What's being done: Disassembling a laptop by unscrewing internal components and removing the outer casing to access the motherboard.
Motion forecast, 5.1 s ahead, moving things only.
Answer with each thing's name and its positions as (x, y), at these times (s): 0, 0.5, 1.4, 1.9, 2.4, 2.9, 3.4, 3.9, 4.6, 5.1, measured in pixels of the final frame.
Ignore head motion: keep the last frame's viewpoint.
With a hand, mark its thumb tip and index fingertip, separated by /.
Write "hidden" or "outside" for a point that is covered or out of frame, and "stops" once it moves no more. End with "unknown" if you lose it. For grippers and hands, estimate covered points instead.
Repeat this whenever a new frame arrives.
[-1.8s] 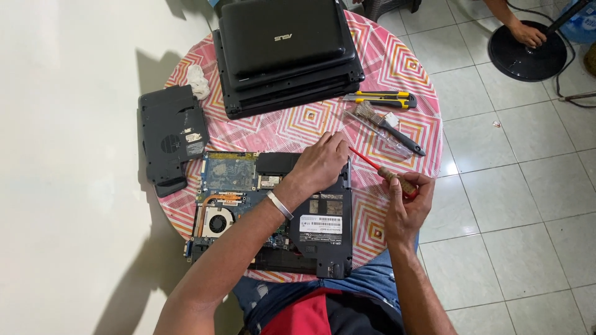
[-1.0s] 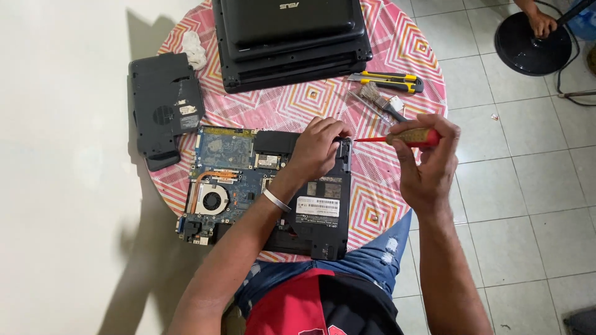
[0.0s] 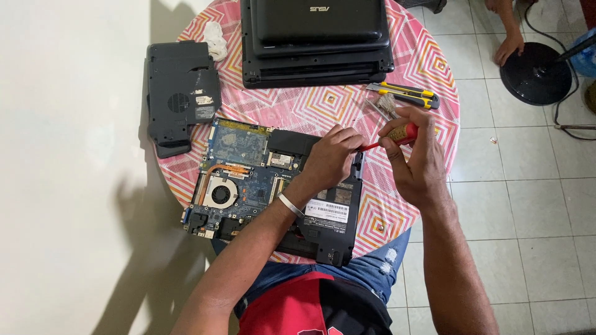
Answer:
red screwdriver with worn yellow-brown grip: (391, 139) (386, 124) (379, 119) (385, 126) (434, 137) (403, 158) (395, 158) (396, 157) (400, 156) (403, 157)
left hand: (355, 151)/(365, 149) (360, 144)/(369, 142) (378, 149)/(356, 144) (372, 148)/(362, 143) (359, 151)/(357, 153) (359, 148)/(362, 148) (360, 145)/(361, 137) (355, 140)/(362, 144) (364, 140)/(365, 145) (356, 147)/(367, 148)
right hand: (385, 136)/(400, 111) (382, 131)/(376, 96) (374, 119)/(369, 109) (369, 125)/(373, 104) (459, 141)/(463, 136) (431, 161)/(433, 166) (424, 164)/(431, 167) (423, 164)/(429, 168) (428, 163)/(432, 168) (435, 166)/(435, 166)

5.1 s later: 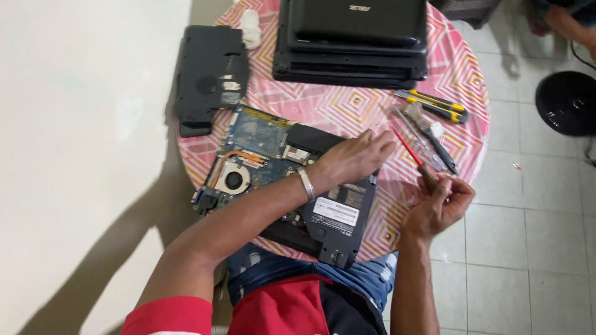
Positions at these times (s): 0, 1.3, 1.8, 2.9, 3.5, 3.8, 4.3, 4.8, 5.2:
red screwdriver with worn yellow-brown grip: (421, 167) (424, 169) (424, 170) (435, 166) (435, 167) (430, 166) (419, 165) (411, 165) (411, 165)
left hand: (374, 150)/(386, 153) (379, 152)/(385, 150) (380, 150)/(381, 147) (413, 127)/(413, 127) (395, 129)/(395, 128) (386, 126)/(389, 126) (375, 122)/(384, 120) (347, 147)/(348, 137) (353, 144)/(349, 139)
right hand: (454, 180)/(454, 181) (457, 185)/(456, 184) (456, 185)/(455, 184) (450, 185)/(453, 184) (454, 186)/(455, 184) (449, 185)/(452, 183) (428, 182)/(436, 178) (411, 184)/(419, 175) (414, 182)/(418, 175)

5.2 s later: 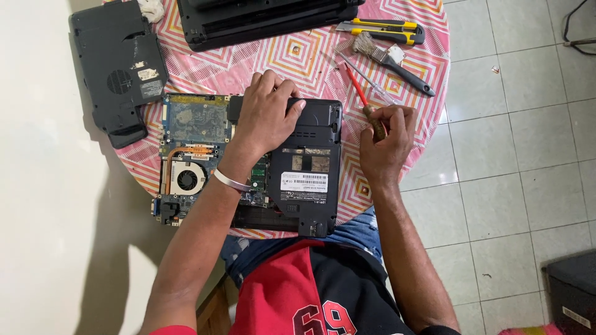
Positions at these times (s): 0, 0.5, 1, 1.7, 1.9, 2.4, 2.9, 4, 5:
red screwdriver with worn yellow-brown grip: (368, 109) (369, 108) (366, 111) (405, 206) (423, 242) (360, 259) (350, 250) (347, 240) (343, 230)
left hand: (300, 103)/(295, 99) (307, 130)/(303, 117) (316, 241)/(289, 241) (313, 241)/(295, 231) (322, 240)/(332, 217) (327, 230)/(331, 215) (326, 229)/(328, 215) (333, 230)/(343, 229) (333, 235)/(343, 231)
right hand: (375, 127)/(377, 118) (374, 126)/(376, 119) (369, 129)/(368, 115) (408, 212)/(429, 207) (439, 256)/(466, 248) (390, 282)/(375, 275) (366, 263)/(354, 263) (355, 247)/(343, 230) (355, 240)/(342, 232)

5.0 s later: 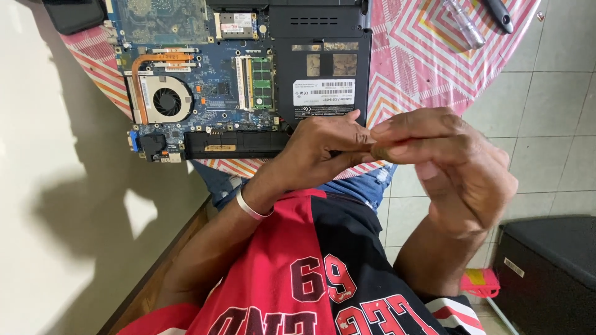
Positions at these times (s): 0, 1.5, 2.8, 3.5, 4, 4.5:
red screwdriver with worn yellow-brown grip: (391, 151) (403, 159) (403, 169) (401, 168) (402, 179) (413, 173)
left hand: (373, 159)/(382, 153) (379, 162)/(387, 147) (381, 167)/(387, 155) (388, 172)/(390, 162) (391, 182)/(402, 161) (412, 187)/(408, 164)
right hand: (424, 163)/(398, 154) (435, 175)/(451, 158) (442, 193)/(441, 189) (433, 201)/(422, 183) (456, 203)/(444, 206) (463, 186)/(452, 194)

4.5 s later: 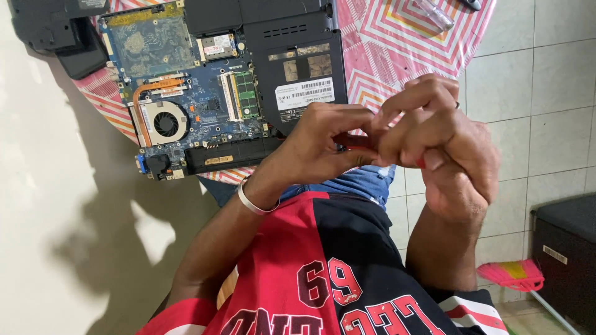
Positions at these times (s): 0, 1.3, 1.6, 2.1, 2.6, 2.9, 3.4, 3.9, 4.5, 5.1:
red screwdriver with worn yellow-brown grip: (384, 149) (374, 145) (374, 149) (372, 146) (375, 140) (369, 147) (377, 142) (384, 139) (375, 147) (384, 145)
left hand: (389, 165)/(383, 144) (388, 167)/(376, 141) (384, 165)/(380, 140) (385, 159)/(385, 131) (391, 166)/(377, 132) (383, 169)/(382, 137) (383, 160)/(377, 137) (391, 159)/(388, 113) (391, 166)/(374, 132) (385, 155)/(380, 131)
right hand: (424, 150)/(416, 161) (387, 178)/(403, 155) (402, 163)/(396, 153) (403, 157)/(388, 144) (386, 167)/(397, 141) (388, 160)/(389, 153) (402, 164)/(409, 144) (392, 158)/(398, 129) (392, 159)/(386, 147) (412, 166)/(381, 136)

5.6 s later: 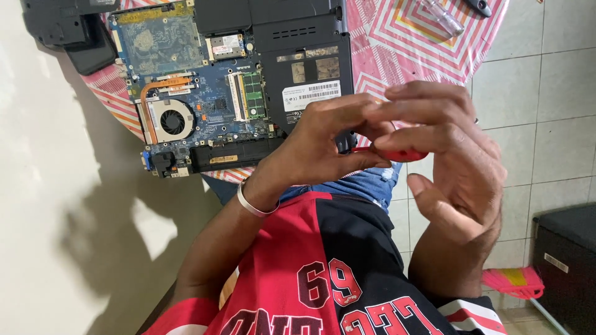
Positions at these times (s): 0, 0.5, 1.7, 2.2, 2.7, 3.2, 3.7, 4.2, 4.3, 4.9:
red screwdriver with worn yellow-brown grip: (387, 151) (384, 141) (380, 154) (377, 153) (382, 153) (381, 147) (389, 140) (392, 138) (393, 136) (388, 144)
left hand: (395, 165)/(381, 142) (390, 155)/(376, 131) (388, 170)/(394, 132) (394, 168)/(375, 152) (390, 170)/(382, 151) (400, 173)/(384, 139) (407, 161)/(394, 132) (399, 162)/(385, 120) (397, 162)/(389, 118) (311, 171)/(312, 150)
right hand: (400, 182)/(389, 141) (381, 153)/(373, 111) (397, 175)/(372, 142) (396, 169)/(386, 152) (408, 179)/(391, 153) (400, 180)/(399, 146) (376, 171)/(418, 144) (376, 154)/(398, 108) (389, 154)/(424, 97) (363, 118)/(368, 99)

